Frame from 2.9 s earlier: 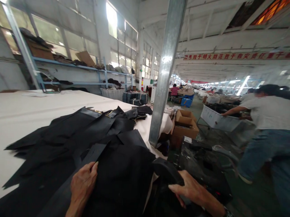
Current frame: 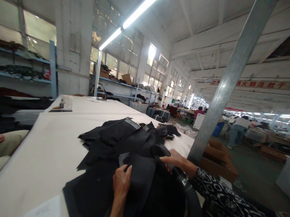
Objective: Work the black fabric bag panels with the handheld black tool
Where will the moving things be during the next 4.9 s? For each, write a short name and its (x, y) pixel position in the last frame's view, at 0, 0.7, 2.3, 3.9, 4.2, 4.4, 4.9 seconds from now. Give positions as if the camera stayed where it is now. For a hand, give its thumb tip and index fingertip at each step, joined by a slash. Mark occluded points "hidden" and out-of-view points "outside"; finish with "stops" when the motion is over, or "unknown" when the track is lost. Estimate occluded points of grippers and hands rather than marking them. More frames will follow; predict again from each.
black handheld tool with hose: (162, 153) (166, 154) outside outside hidden hidden hidden
black fabric bag panel with flap and gold zipper: (150, 184) (153, 186) hidden hidden hidden hidden (162, 200)
left hand: (130, 165)/(128, 165) (138, 167)/(135, 171) unknown
right hand: (161, 159)/(165, 163) (166, 162)/(171, 167) outside outside unknown

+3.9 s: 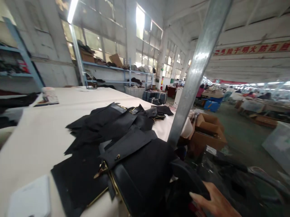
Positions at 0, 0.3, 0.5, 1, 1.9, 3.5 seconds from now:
black handheld tool with hose: (190, 178) hidden hidden hidden (130, 158) (152, 169)
black fabric bag panel with flap and gold zipper: hidden hidden hidden (137, 170) (130, 168) (132, 180)

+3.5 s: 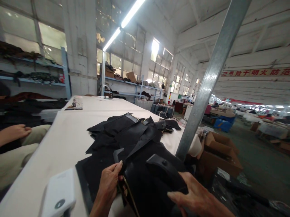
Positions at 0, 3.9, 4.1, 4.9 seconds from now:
black handheld tool with hose: (167, 171) (143, 173) (141, 176) (133, 186)
black fabric bag panel with flap and gold zipper: (147, 181) (138, 166) stops
left hand: (127, 160)/(124, 171) (121, 199)/(123, 208) stops
right hand: (171, 194)/(169, 187) (143, 191)/(146, 189) unknown

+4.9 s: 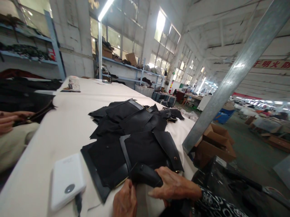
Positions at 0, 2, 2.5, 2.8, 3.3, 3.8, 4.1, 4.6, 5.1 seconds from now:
black handheld tool with hose: (147, 175) hidden hidden (215, 170) (188, 156) (187, 141) (180, 151) (195, 149) (216, 178)
black fabric bag panel with flap and gold zipper: (149, 153) (153, 156) (166, 151) (169, 163) (161, 164) (164, 161) (161, 165) (155, 154) (148, 155)
left hand: (131, 185)/(134, 191) (169, 148)/(172, 153) (169, 125)/(169, 129) (167, 138)/(165, 138) (152, 144)/(150, 139) (154, 147)/(153, 141) (157, 146)/(157, 141) (149, 121)/(147, 119) (166, 166)/(175, 164)

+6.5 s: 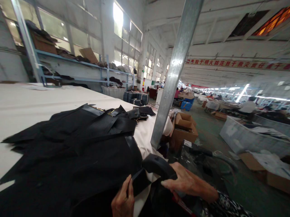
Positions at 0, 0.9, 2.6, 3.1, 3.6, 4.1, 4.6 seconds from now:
black handheld tool with hose: (160, 167) (154, 173) (102, 207) (128, 184) (151, 189) (172, 193) (194, 211)
black fabric bag panel with flap and gold zipper: (111, 169) (109, 173) (103, 176) (105, 178) (104, 178) (110, 186) (113, 181)
left hand: (132, 182)/(132, 176) (127, 185)/(129, 176) (75, 205)/(80, 195) (77, 204)/(78, 195) (74, 207)/(75, 200) outside (133, 200)/(136, 183)
right hand: (166, 184)/(169, 187) (158, 190)/(161, 193) outside (126, 212)/(130, 208) unknown

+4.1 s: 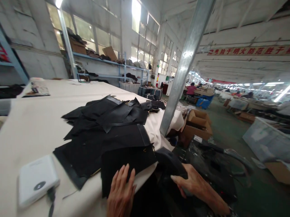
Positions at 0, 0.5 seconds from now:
black handheld tool with hose: (172, 163) (188, 177)
left hand: (129, 181)/(132, 170) (142, 167)/(145, 156)
right hand: (172, 176)/(176, 178) (189, 193)/(191, 195)

